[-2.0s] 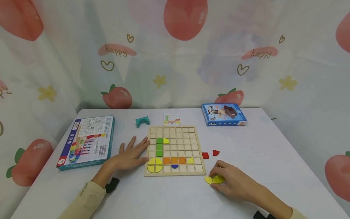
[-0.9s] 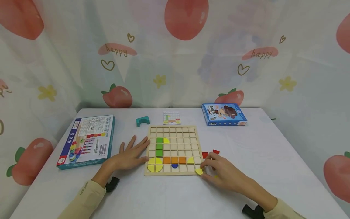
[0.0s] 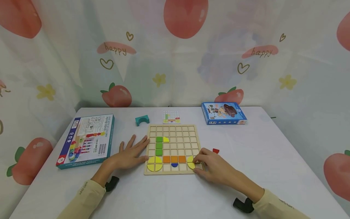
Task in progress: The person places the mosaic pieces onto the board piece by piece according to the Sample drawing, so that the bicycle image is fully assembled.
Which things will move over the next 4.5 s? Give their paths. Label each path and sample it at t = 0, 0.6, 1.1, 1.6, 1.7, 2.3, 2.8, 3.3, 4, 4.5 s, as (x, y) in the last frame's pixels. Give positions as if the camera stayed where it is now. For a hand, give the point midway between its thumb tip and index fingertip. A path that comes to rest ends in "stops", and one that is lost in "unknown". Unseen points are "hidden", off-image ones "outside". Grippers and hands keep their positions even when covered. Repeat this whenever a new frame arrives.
right hand: (199, 167) (199, 167) (199, 168) (203, 166) (204, 165) (219, 165) (225, 172) (222, 178) (227, 175) (230, 176)

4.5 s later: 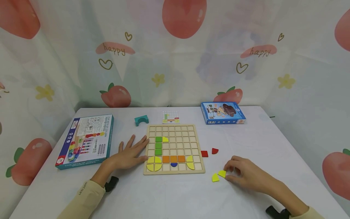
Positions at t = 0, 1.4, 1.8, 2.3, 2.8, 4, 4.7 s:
yellow quarter-circle mosaic piece: (222, 174) (220, 174) (216, 169) (206, 161) (199, 159) (196, 158) (196, 158)
right hand: (230, 175) (222, 175) (219, 170) (210, 162) (203, 160) (200, 160) (200, 159)

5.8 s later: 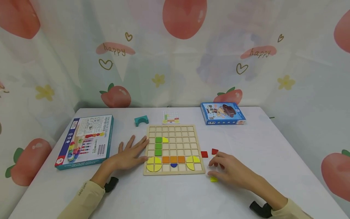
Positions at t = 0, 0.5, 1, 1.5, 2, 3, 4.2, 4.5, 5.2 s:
yellow quarter-circle mosaic piece: (214, 179) (214, 178) (214, 176) (213, 176) (212, 175) (211, 174) (211, 173) (210, 171) (200, 165)
right hand: (214, 171) (219, 179) (218, 177) (216, 178) (217, 176) (214, 176) (215, 175) (214, 173) (205, 167)

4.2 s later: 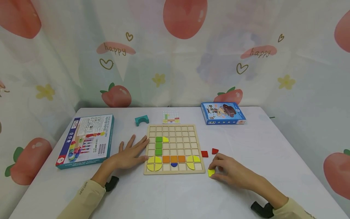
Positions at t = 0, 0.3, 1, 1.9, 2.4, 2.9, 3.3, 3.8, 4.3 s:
yellow quarter-circle mosaic piece: (211, 173) (210, 171) (200, 165) stops
right hand: (215, 175) (214, 173) (205, 167) (203, 167) (203, 168) (208, 159) (213, 155) (213, 155) (213, 152)

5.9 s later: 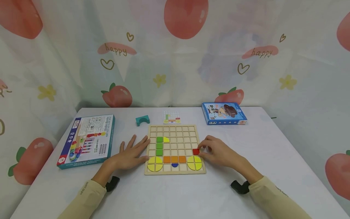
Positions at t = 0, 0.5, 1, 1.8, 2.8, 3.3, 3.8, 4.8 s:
red quarter-circle mosaic piece: (216, 151) (216, 151) (216, 151) (215, 152) (213, 151) (212, 153) (213, 152) (200, 150)
right hand: (205, 152) (219, 151) (221, 153) (219, 154) (219, 152) (217, 154) (220, 154) (208, 150)

